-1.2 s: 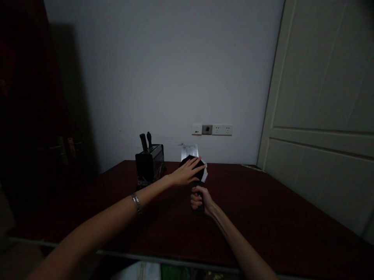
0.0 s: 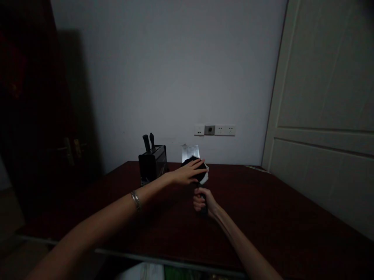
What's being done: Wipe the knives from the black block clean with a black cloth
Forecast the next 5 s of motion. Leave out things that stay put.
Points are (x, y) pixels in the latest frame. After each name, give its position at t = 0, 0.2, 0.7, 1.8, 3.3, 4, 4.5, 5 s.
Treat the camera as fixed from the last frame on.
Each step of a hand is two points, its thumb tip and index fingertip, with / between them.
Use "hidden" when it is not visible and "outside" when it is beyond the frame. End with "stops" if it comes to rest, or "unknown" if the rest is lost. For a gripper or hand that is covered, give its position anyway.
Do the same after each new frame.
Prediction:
steel cleaver with black handle: (192, 157) (194, 157) (193, 158) (196, 172) (200, 166) stops
black cloth with white underside: (197, 170) (198, 170) (197, 170) (197, 159) (189, 163) (189, 166) stops
left hand: (197, 182)/(209, 171) (200, 182)/(210, 171) (199, 183)/(209, 172) (199, 159)/(201, 153) (193, 165)/(197, 157) (197, 178)/(203, 168) stops
right hand: (196, 192)/(201, 196) (195, 193)/(200, 196) (194, 193)/(201, 197) (200, 186)/(199, 192) (193, 184)/(199, 187) stops

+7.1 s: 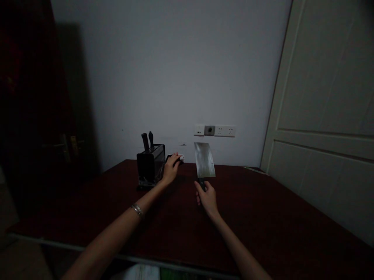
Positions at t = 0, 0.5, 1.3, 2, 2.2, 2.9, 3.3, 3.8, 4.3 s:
steel cleaver with black handle: (205, 166) (203, 166) (199, 165) (196, 169) (195, 169) (186, 148) (176, 122) (161, 115) (153, 122)
black cloth with white underside: (175, 159) (183, 191) (185, 195) stops
left hand: (180, 162)/(183, 157) (193, 199)/(197, 193) (178, 170)/(182, 163) (192, 184)/(202, 169) (192, 181)/(202, 172) (186, 148)/(190, 142) (173, 98)/(172, 95) (157, 87)/(157, 88) (153, 99)/(154, 99)
right hand: (196, 182)/(199, 188) (196, 183)/(197, 187) (196, 173)/(194, 180) (195, 165)/(191, 169) (194, 166)/(191, 170) (198, 156)/(178, 172) (207, 166)/(195, 176) (216, 183)/(210, 188) (218, 185)/(212, 190)

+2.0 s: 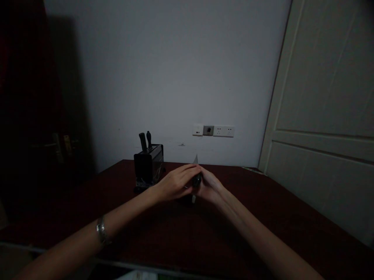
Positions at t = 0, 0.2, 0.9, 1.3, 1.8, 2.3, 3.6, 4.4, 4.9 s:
steel cleaver with black handle: (196, 170) (195, 171) (186, 149) (175, 122) (159, 114) (151, 121) (150, 128) (151, 134) (153, 136)
left hand: (192, 187)/(203, 171) (192, 183)/(203, 174) (186, 149)/(190, 143) (172, 97)/(171, 94) (155, 85)/(155, 86) (151, 97)/(152, 97) (152, 104)/(153, 105) (154, 115)/(154, 114) (155, 130)/(155, 126)
right hand: (194, 166)/(191, 170) (194, 167)/(190, 172) (198, 157)/(178, 174) (207, 167)/(195, 177) (215, 184)/(210, 190) (217, 186)/(211, 192) stops

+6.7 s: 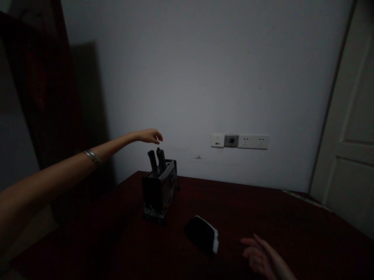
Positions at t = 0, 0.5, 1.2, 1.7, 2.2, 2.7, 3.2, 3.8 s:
honing steel rod with black handle: (158, 154) (159, 157) (158, 150) (155, 138) (154, 121) (182, 125) (217, 192) (228, 214)
left hand: (159, 144)/(162, 142) (156, 156)/(163, 154) (157, 147)/(162, 147) (153, 122)/(158, 122) (148, 98)/(153, 98) (170, 101)/(175, 97) (199, 171)/(202, 163) (212, 215)/(215, 205)
right hand: (253, 236)/(242, 244) (252, 236)/(241, 244) (253, 236)/(242, 244) (252, 235)/(242, 245) (252, 236)/(243, 243) (230, 220)/(222, 225) (219, 198)/(203, 198) (228, 203)/(219, 205)

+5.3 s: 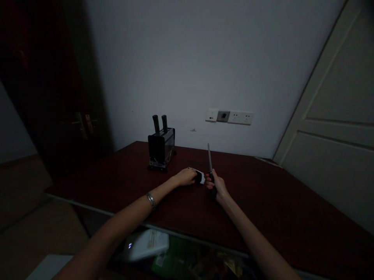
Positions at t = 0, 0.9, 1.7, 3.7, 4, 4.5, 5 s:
black cloth with white underside: hidden (206, 168) (206, 171) (195, 147) (200, 164) (205, 169) (206, 169)
honing steel rod with black handle: (211, 169) (207, 165) (205, 160) (207, 164) (208, 164) (205, 159) (206, 159)

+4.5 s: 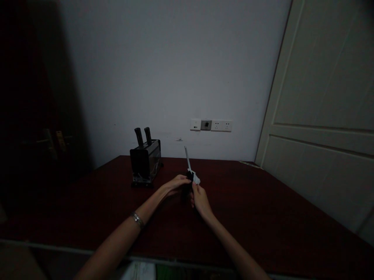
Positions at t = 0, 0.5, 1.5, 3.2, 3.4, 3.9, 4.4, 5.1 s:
black cloth with white underside: (191, 180) (192, 179) hidden (184, 176) (190, 177) (189, 178) (193, 180) (195, 178)
right hand: (192, 181)/(190, 189) (194, 181)/(191, 189) (194, 180)/(190, 190) (194, 180)/(195, 185) (194, 180)/(196, 185) (195, 180)/(197, 185) (193, 182)/(196, 186) (195, 179)/(199, 185)

